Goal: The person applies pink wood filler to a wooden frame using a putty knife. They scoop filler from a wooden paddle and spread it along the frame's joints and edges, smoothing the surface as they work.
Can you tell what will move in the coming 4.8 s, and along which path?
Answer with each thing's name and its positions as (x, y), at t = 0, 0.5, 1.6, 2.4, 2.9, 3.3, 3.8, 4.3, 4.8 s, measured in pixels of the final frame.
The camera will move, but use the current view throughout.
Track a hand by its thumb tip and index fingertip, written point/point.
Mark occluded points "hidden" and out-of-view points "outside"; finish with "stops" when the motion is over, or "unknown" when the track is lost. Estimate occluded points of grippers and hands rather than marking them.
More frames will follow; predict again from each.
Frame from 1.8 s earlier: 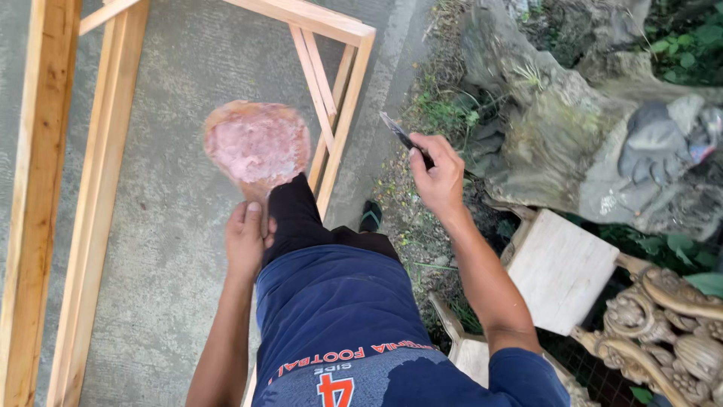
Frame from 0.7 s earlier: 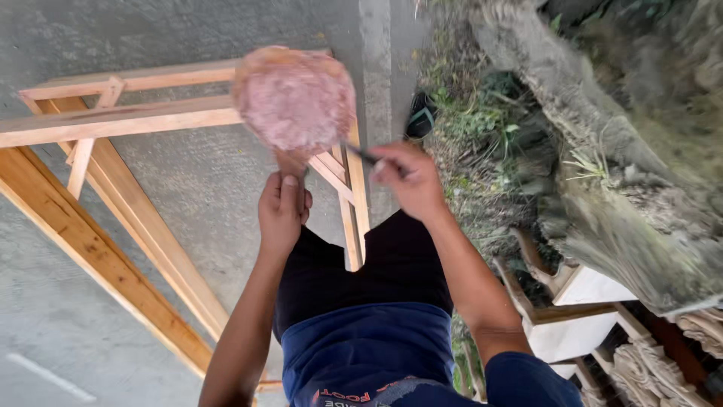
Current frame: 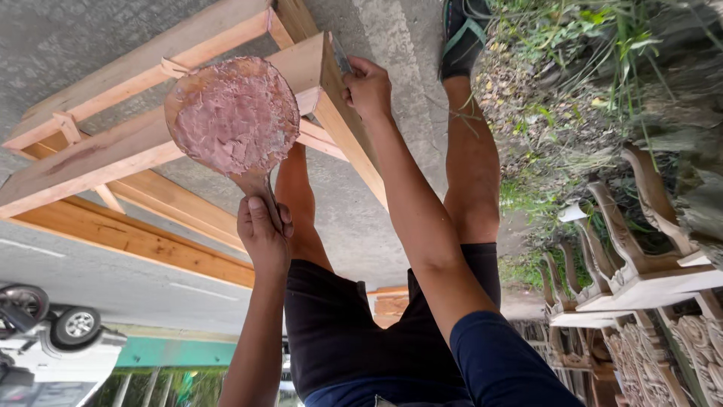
wooden paddle with pink filler: (236, 125) (231, 140) (233, 147) (236, 146) (232, 144) (236, 146) (230, 140) (216, 148) (241, 116)
narrow putty knife with dark handle: (343, 64) (336, 73) (340, 78) (340, 75) (341, 77) (345, 72) (348, 97) (339, 55) (291, 145)
left hand: (252, 198)/(271, 204) (246, 209)/(263, 219) (250, 213)/(264, 219) (250, 213)/(265, 219) (247, 211)/(263, 219) (249, 211)/(265, 218) (246, 207)/(262, 214) (237, 210)/(251, 217) (270, 197)/(267, 180)
right hand: (339, 63)/(339, 40) (339, 80)/(323, 58) (346, 78)/(329, 53) (336, 76)/(325, 49) (339, 81)/(332, 56) (345, 76)/(333, 52) (348, 98)/(328, 78) (322, 52)/(306, 43) (317, 159)/(292, 144)

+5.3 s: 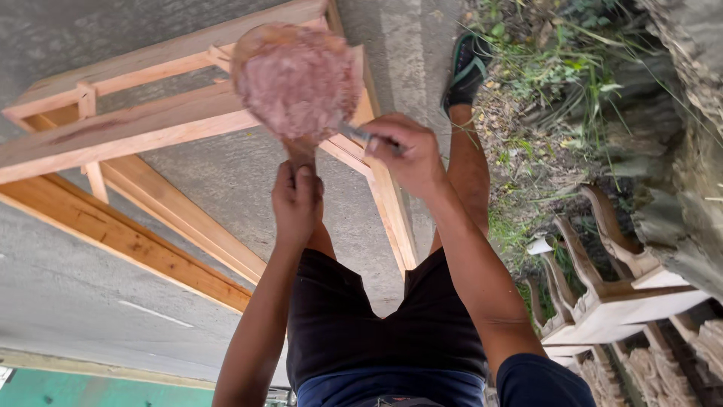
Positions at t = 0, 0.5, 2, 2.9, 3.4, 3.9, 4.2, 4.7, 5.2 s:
wooden paddle with pink filler: (296, 90) (267, 122) (275, 127) (273, 126) (279, 124) (269, 127) (272, 129) stops
narrow putty knife with dark handle: (372, 139) (385, 73) (385, 75) (382, 75) (387, 88) (389, 78) (381, 82) (379, 96) (381, 92)
left hand: (303, 167)/(308, 169) (278, 187)/(282, 196) (285, 189)/(289, 197) (282, 188)/(286, 198) (285, 186)/(291, 195) (278, 190)/(282, 198) (281, 190)/(285, 200) stops
right hand: (377, 133)/(368, 116) (386, 67)/(386, 48) (387, 76)/(378, 52) (382, 73)/(375, 53) (391, 91)/(378, 77) (388, 77)/(385, 57) (381, 90)/(372, 68) (385, 98)/(377, 82) (379, 94)/(372, 74)

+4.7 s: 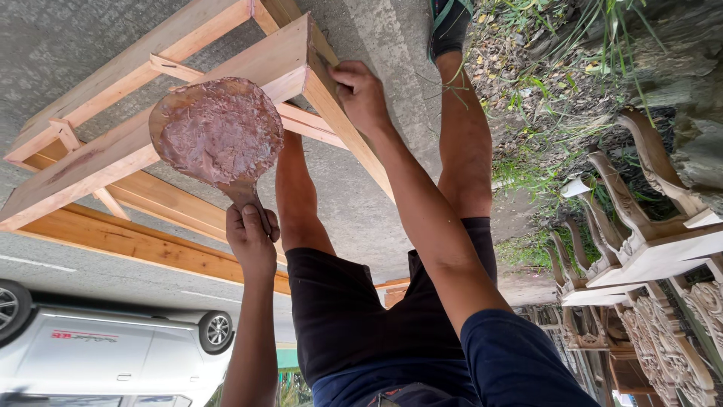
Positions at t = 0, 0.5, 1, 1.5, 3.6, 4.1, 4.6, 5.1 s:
wooden paddle with pink filler: (220, 140) (223, 139) (224, 138) (222, 141) (211, 142) (203, 128) (203, 128) (205, 143)
narrow putty knife with dark handle: (332, 72) (332, 68) (343, 59) (331, 74) outside (333, 42) (335, 53) (337, 96)
left hand: (247, 204)/(255, 213) (249, 203)/(258, 211) (251, 203)/(261, 210) (249, 205)/(259, 210) (240, 203)/(249, 207) (231, 195)/(241, 201) (233, 196)/(243, 201) (234, 206)/(247, 211)
right hand: (340, 73)/(326, 57) (330, 71)/(317, 49) (343, 53)/(331, 28) (331, 77)/(315, 55) outside (324, 30)/(316, 8) (329, 49)/(318, 27) (327, 87)/(316, 65)

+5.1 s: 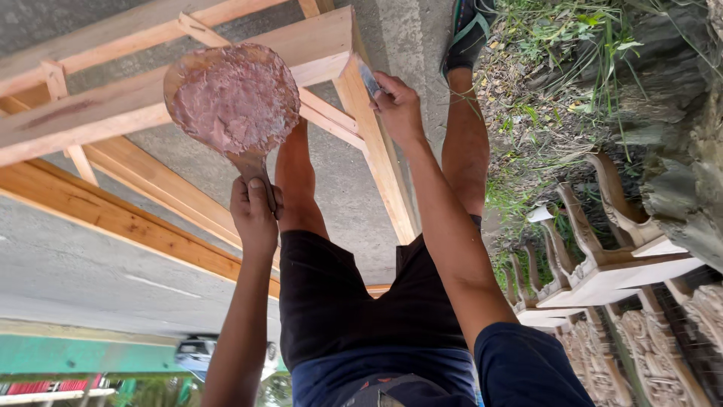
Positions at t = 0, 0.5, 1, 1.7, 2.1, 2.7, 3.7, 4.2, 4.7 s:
wooden paddle with pink filler: (234, 110) (238, 175) (265, 187) (297, 192) (289, 196) (291, 199) (253, 227) (285, 315) (329, 338)
narrow putty knife with dark handle: (374, 87) (413, 113) (362, 106) (382, 78) (387, 93) (396, 84) (410, 221) (419, 291) (358, 320)
left hand: (253, 178)/(263, 185) (268, 226)/(283, 232) (287, 231)/(297, 234) (317, 232)/(324, 235) (312, 234)/(320, 237) (312, 236)/(321, 238) (278, 262)/(292, 259) (316, 328)/(331, 316) (332, 336)/(334, 330)
right hand: (366, 77)/(359, 54) (413, 109)/(405, 92) (361, 100)/(349, 86) (396, 86)/(365, 75) (403, 99)/(373, 90) (410, 78)/(387, 76) (408, 221)/(408, 211) (431, 299)/(424, 290) (556, 296)/(569, 289)

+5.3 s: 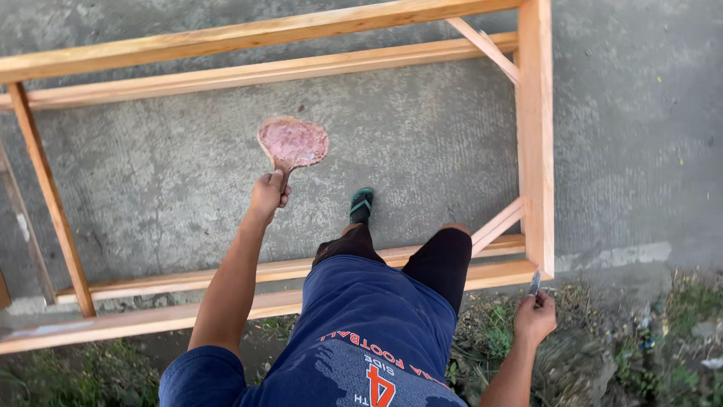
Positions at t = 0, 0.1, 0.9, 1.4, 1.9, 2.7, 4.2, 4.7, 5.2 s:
wooden paddle with pink filler: (291, 146) (280, 146) (110, 218) (37, 159) outside outside (115, 22) (120, 27) (120, 30)
narrow putty knife with dark handle: (534, 288) (524, 285) (408, 162) (282, 112) (217, 176) (179, 130) (206, 83) (200, 84) (209, 84)
left hand: (281, 165)/(288, 180) (271, 168)/(278, 182) (118, 229)/(131, 235) (43, 191)/(58, 201) outside outside (74, 28)/(69, 35) (77, 31)/(73, 38) (79, 33)/(76, 41)
right hand: (531, 290)/(535, 288) (520, 285)/(522, 284) (402, 161)/(406, 154) (278, 111)/(281, 105) (215, 173)/(221, 170) (174, 134)/(184, 132) (206, 80)/(210, 68) (196, 83)/(201, 73) (206, 83)/(210, 71)

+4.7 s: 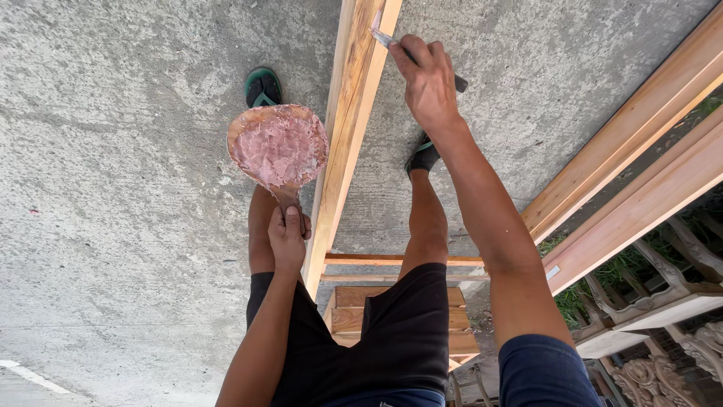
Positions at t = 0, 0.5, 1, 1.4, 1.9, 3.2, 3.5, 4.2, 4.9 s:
wooden paddle with pink filler: (279, 153) (281, 154) (280, 149) (288, 132) (346, 111) (292, 177) (292, 179) stops
narrow putty knife with dark handle: (416, 57) (429, 35) (414, 78) (387, 124) (387, 162) (413, 57) (403, 87) (413, 76) (442, 35)
left hand: (292, 208)/(299, 214) (294, 207)/(301, 211) (293, 205)/(299, 207) (301, 199)/(306, 205) (350, 191)/(349, 199) (295, 226)/(305, 232) (297, 227)/(305, 233) (299, 230)/(308, 235) (299, 233)/(307, 239)
right hand: (409, 63)/(394, 44) (421, 41)/(405, 19) (415, 68)/(389, 51) (385, 130)/(373, 119) (390, 174)/(381, 156) (412, 67)/(400, 45) (401, 89)/(388, 73) (412, 79)/(391, 64) (429, 29)/(414, 23)

